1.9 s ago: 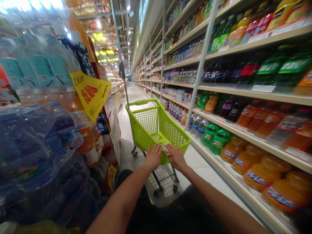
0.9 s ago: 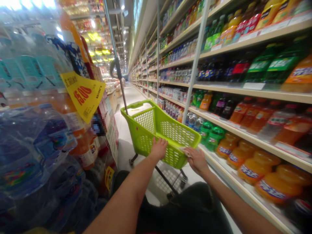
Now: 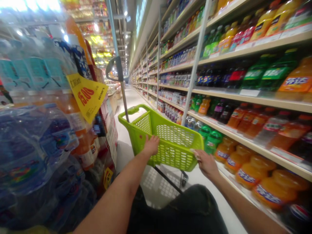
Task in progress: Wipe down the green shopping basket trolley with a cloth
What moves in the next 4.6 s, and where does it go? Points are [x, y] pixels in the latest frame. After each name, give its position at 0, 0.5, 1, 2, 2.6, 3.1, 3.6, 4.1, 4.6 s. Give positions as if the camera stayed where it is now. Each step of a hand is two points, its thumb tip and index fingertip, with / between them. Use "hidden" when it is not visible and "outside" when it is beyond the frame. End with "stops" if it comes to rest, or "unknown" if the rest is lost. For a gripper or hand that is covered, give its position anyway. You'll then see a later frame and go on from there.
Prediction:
small white cloth: [195, 153] [175, 143] [169, 140] [145, 133] [145, 133] [149, 135] [149, 134] [156, 135] [162, 136]
left hand: [180, 145]/[185, 135] [171, 141]/[173, 130] [166, 139]/[168, 130] [153, 135]/[157, 127] [162, 137]/[166, 129] [166, 139]/[169, 132] [165, 140]/[168, 131] [172, 143]/[176, 134] [178, 145]/[182, 135]
right hand: [221, 153]/[216, 146] [203, 146]/[200, 137] [193, 141]/[191, 134] [170, 133]/[168, 127] [174, 137]/[170, 129] [178, 140]/[173, 132] [177, 137]/[173, 131] [184, 140]/[179, 135] [191, 143]/[186, 136]

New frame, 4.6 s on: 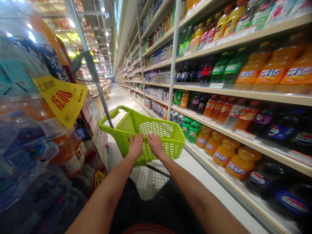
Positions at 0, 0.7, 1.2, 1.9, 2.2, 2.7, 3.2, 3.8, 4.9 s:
green shopping basket trolley: [142, 136] [142, 135] [142, 138] [145, 141] [146, 140] [148, 142] [152, 145] [154, 145] [149, 148]
small white cloth: [150, 135] [167, 136] [172, 139] [161, 141] [166, 139] [155, 140] [146, 141] [131, 136] [114, 112]
left hand: [165, 142]/[168, 132] [170, 144]/[174, 134] [177, 146]/[178, 136] [168, 143]/[168, 131] [165, 144]/[166, 132] [159, 141]/[158, 129] [155, 141]/[153, 129] [141, 138]/[138, 125] [143, 132]/[141, 119]
right hand: [177, 139]/[172, 133] [196, 141]/[190, 136] [195, 143]/[191, 134] [187, 141]/[183, 134] [189, 140]/[185, 133] [177, 136]/[174, 131] [170, 135]/[166, 129] [156, 132]/[154, 124] [145, 113]/[140, 106]

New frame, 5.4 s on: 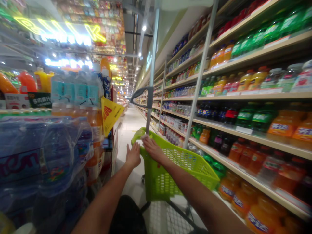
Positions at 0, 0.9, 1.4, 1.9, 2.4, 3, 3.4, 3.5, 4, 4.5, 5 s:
green shopping basket trolley: [172, 167] [171, 166] [171, 164] [170, 163] [170, 162] [170, 165] [171, 165] [172, 165] [172, 164] [171, 162] [170, 159]
small white cloth: [144, 138] [144, 141] [145, 144] [146, 143] [146, 128] [146, 118] [147, 118] [147, 120] [146, 144] [147, 136] [146, 150]
left hand: [163, 154]/[165, 141] [163, 154]/[165, 141] [160, 153]/[164, 141] [161, 153]/[165, 141] [163, 153]/[166, 141] [165, 154]/[167, 142] [165, 153]/[167, 142] [165, 153]/[167, 142] [165, 155]/[167, 142] [164, 154]/[166, 141] [163, 164]/[166, 151]
right hand: [172, 143]/[167, 140] [174, 147]/[167, 143] [173, 151]/[168, 147] [174, 152]/[168, 147] [173, 138]/[167, 132] [174, 129]/[168, 125] [175, 130]/[169, 125] [175, 131]/[169, 125] [174, 151]/[169, 145] [175, 146]/[169, 140] [173, 161]/[168, 155]

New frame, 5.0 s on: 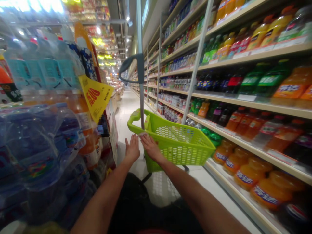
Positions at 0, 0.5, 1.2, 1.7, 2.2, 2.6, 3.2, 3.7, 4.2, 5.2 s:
green shopping basket trolley: [168, 141] [169, 139] [169, 138] [169, 138] [168, 137] [168, 136] [172, 138] [170, 136] [170, 133] [175, 137]
small white cloth: [142, 135] [147, 146] [148, 149] [152, 136] [161, 130] [164, 144] [171, 146] [177, 136] [186, 136] [197, 149]
left hand: [161, 147]/[163, 134] [160, 152]/[162, 139] [165, 152]/[167, 140] [170, 148]/[171, 136] [176, 146]/[178, 134] [183, 154]/[185, 142] [190, 152]/[192, 141] [192, 148]/[195, 137] [199, 152]/[202, 140] [212, 154]/[214, 145]
right hand: [170, 142]/[165, 137] [173, 151]/[169, 147] [174, 153]/[169, 149] [178, 143]/[173, 138] [186, 141]/[181, 136] [189, 152]/[184, 148] [197, 153]/[191, 147] [202, 146]/[196, 141] [212, 150]/[206, 143] [220, 158]/[213, 150]

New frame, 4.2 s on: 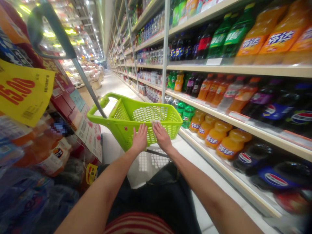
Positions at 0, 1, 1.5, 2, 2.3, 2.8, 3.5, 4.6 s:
green shopping basket trolley: [137, 125] [145, 127] [144, 127] [145, 127] [145, 126] [141, 121] [139, 122] [138, 127]
small white cloth: [156, 123] [170, 133] [185, 124] [185, 128] [190, 126] [180, 121] [173, 119] [152, 136]
left hand: [169, 137]/[172, 124] [181, 136]/[183, 126] [187, 130]/[191, 122] [190, 133]/[194, 125] [191, 132]/[195, 124] [186, 132]/[191, 124] [180, 133]/[186, 124] [164, 138]/[168, 128]
right hand: [182, 131]/[176, 126] [191, 137]/[184, 131] [201, 130]/[198, 121] [203, 133]/[199, 125] [204, 130]/[201, 123] [203, 131]/[200, 123] [196, 130]/[193, 122] [176, 137]/[171, 132]

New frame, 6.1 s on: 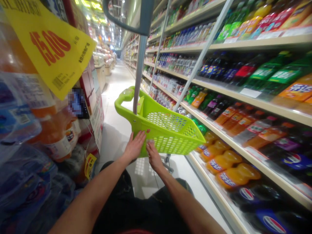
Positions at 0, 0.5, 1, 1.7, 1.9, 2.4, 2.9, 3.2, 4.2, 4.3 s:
green shopping basket trolley: [157, 128] [158, 129] [157, 129] [157, 130] [157, 129] [155, 127] [155, 127] [153, 126] [157, 133] [159, 134]
small white cloth: [150, 142] [149, 127] [134, 124] [124, 116] [123, 125] [138, 116] [140, 115] [150, 116] [136, 115] [144, 117]
left hand: [165, 141]/[170, 132] [158, 139]/[163, 129] [149, 139]/[153, 127] [145, 137]/[148, 123] [145, 137]/[148, 123] [151, 137]/[154, 123] [158, 133]/[163, 120] [154, 123]/[156, 109] [153, 124]/[156, 110] [150, 124]/[155, 108]
right hand: [176, 147]/[171, 140] [172, 133]/[168, 125] [164, 131]/[159, 124] [155, 127]/[150, 122] [154, 133]/[150, 130] [166, 127]/[160, 122] [169, 128]/[164, 122] [179, 125]/[175, 118] [171, 123]/[166, 114] [176, 123]/[172, 114]

